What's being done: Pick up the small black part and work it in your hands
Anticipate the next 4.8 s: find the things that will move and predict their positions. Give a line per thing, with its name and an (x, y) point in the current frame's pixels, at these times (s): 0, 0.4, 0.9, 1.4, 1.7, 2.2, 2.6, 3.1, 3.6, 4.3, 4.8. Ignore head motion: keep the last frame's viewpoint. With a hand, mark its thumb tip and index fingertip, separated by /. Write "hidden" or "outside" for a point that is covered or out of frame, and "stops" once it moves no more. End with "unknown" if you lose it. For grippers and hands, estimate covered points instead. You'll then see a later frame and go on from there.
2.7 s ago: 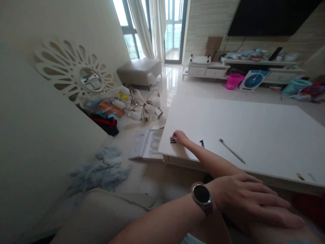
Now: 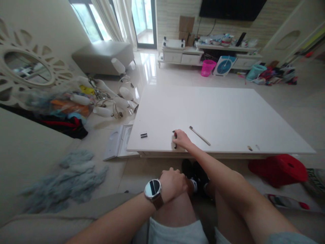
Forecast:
black and silver razor handle: (175, 140) (175, 140) (169, 139) (169, 139) (169, 139) (169, 139) (169, 139) (169, 139) (169, 139) (178, 139) (181, 133)
left hand: (187, 186)/(181, 183) (182, 186)/(180, 184) (182, 167)/(186, 155) (181, 164)/(181, 145) (181, 163)/(181, 142) (178, 178)/(173, 168) (171, 184)/(166, 179) (181, 180)/(180, 170) (187, 176)/(189, 178) (184, 178)/(185, 181) (186, 178)/(187, 182)
right hand: (175, 139)/(175, 137) (174, 137)/(175, 137) (173, 145)/(169, 142) (176, 141)/(176, 139) (175, 141)/(175, 140) (162, 184)/(153, 173) (160, 210)/(148, 191) (161, 210)/(149, 189) (178, 136)/(176, 133) (175, 138)/(175, 132) (176, 132)/(173, 131)

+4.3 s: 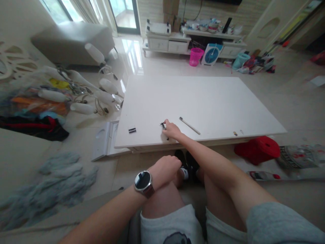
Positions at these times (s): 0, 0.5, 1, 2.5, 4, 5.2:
black and silver razor handle: (165, 130) (167, 122) (165, 123) hidden (177, 120) hidden
left hand: (175, 168)/(177, 171) (177, 168)/(178, 171) (176, 169)/(180, 171) (161, 134)/(163, 124) (164, 130)/(163, 129) (161, 125)/(163, 133)
right hand: (165, 130)/(164, 124) (165, 124)/(163, 124) (165, 127)/(163, 126) (163, 123)/(165, 126) stops

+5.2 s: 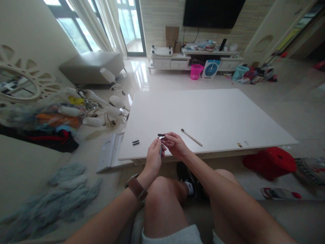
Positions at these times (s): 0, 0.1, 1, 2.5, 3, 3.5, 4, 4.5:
black and silver razor handle: (161, 147) (161, 147) (162, 147) (163, 141) stops

